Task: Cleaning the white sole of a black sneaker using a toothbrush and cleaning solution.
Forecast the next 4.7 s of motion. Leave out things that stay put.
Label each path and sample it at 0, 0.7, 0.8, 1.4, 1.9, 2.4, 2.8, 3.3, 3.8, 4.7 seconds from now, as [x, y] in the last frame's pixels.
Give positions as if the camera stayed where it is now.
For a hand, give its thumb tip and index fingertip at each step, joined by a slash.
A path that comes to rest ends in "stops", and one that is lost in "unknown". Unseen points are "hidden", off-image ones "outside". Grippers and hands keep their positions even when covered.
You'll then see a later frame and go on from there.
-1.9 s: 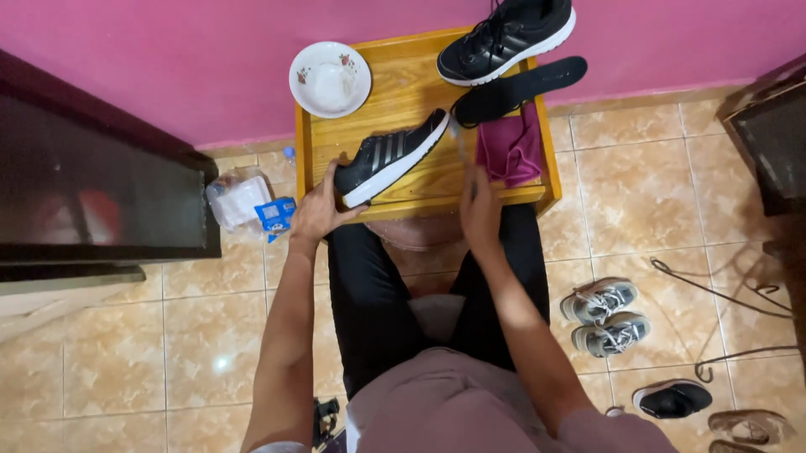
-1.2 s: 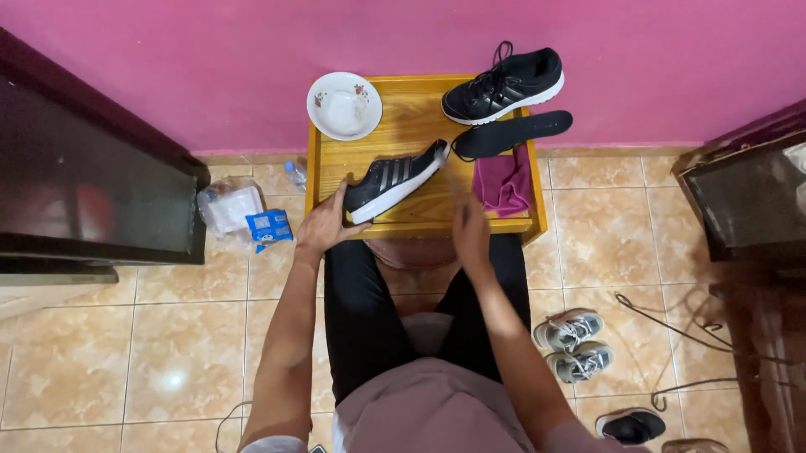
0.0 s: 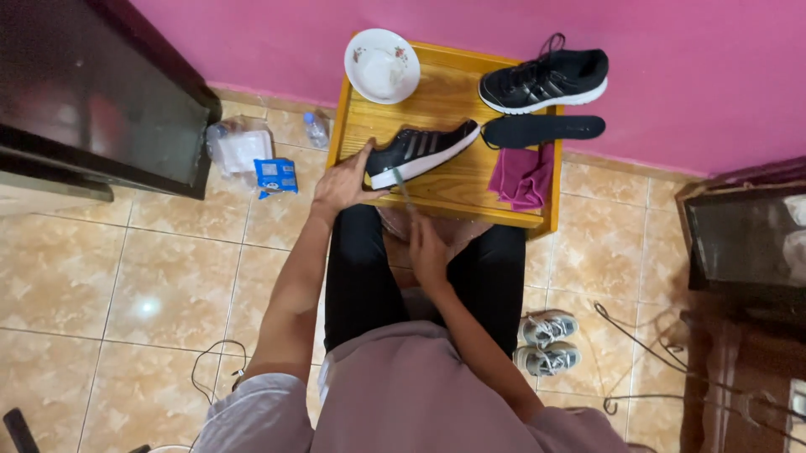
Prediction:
toothbrush: [408, 200] [429, 189] [408, 202] [434, 189] [461, 176] [416, 195] [405, 209] [492, 160] [435, 185] [508, 148]
right hand: [419, 223]/[417, 212] [422, 220]/[419, 216] [425, 223]/[422, 215] [445, 213]/[441, 206] [454, 205]/[451, 198] [416, 217]/[413, 201] [420, 223]/[418, 215] [481, 185]/[482, 175] [445, 202]/[442, 205] [505, 168]/[503, 158]

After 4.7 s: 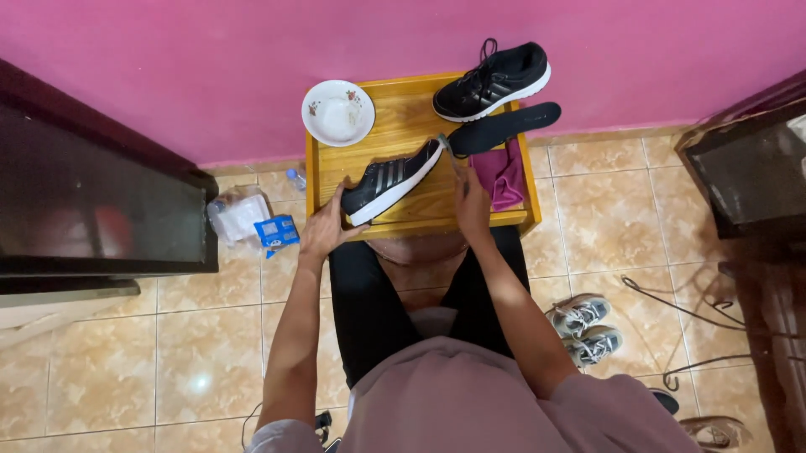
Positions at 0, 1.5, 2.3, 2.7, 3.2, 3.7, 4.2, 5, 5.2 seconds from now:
toothbrush: [455, 165] [384, 237] [418, 204] [390, 232] [394, 229] [416, 215] [386, 230] [449, 173] [432, 195]
right hand: [458, 184]/[453, 175] [388, 258]/[388, 239] [423, 238]/[419, 227] [405, 249]/[400, 237] [412, 247]/[407, 235] [421, 240]/[417, 225] [401, 250]/[397, 236] [453, 194]/[449, 187] [442, 208]/[438, 200]

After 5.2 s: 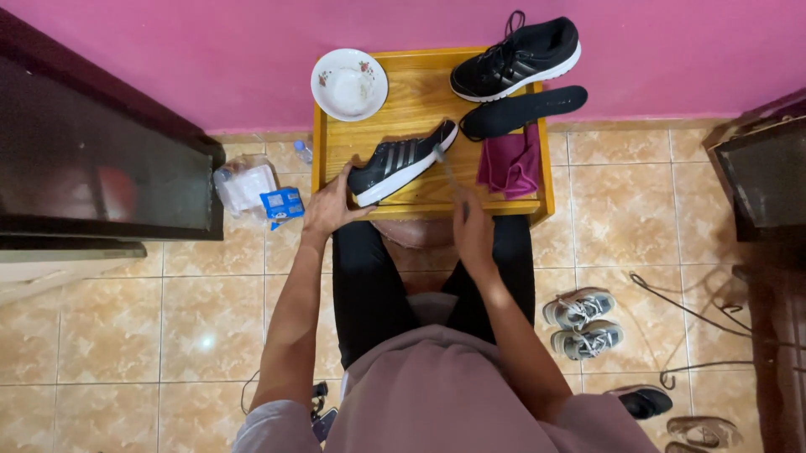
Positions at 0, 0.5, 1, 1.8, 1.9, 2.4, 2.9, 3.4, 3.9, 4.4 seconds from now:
toothbrush: [452, 177] [402, 221] [393, 211] [410, 215] [424, 191] [450, 176] [471, 147] [439, 178] [423, 191] [422, 195]
right hand: [461, 192]/[458, 184] [413, 231]/[409, 222] [400, 233]/[394, 226] [411, 228]/[406, 222] [426, 220]/[420, 217] [459, 195]/[456, 188] [476, 167]/[470, 162] [438, 210]/[435, 195] [427, 219]/[425, 204] [426, 214]/[425, 201]

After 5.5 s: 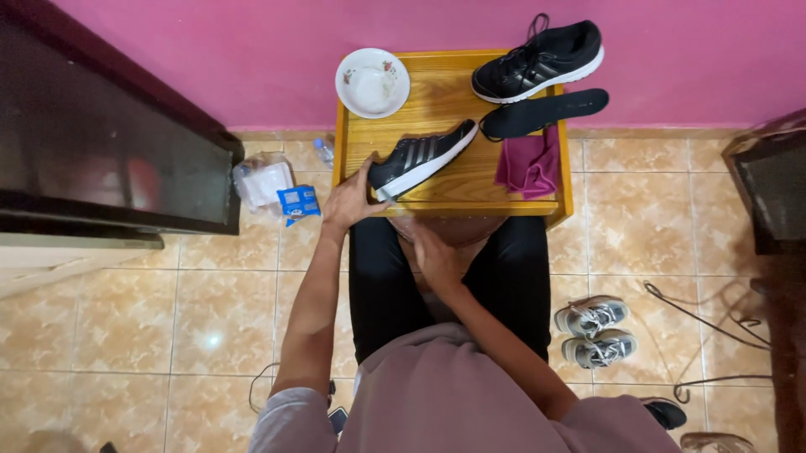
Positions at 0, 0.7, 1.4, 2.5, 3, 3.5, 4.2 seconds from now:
toothbrush: [403, 218] [453, 195] [449, 188] [497, 155] [490, 158] [480, 164] [450, 181]
right hand: [416, 239]/[419, 221] [457, 216]/[453, 203] [450, 213]/[445, 204] [497, 176]/[493, 171] [494, 175]/[490, 175] [489, 172]/[483, 179] [448, 212]/[444, 202]

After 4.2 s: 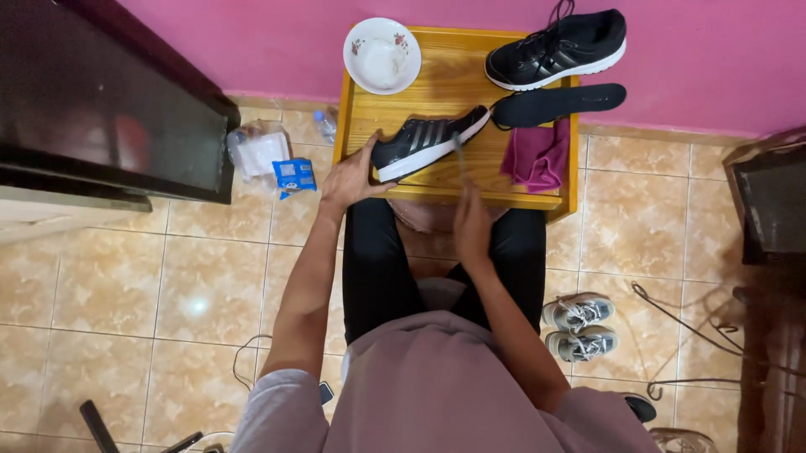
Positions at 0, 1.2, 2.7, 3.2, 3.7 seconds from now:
toothbrush: [462, 166] [447, 179] [446, 175] [433, 174] [387, 188]
right hand: [458, 198]/[454, 187] [445, 214]/[444, 200] [453, 188]/[453, 185] [430, 207]/[431, 193] [403, 212]/[398, 201]

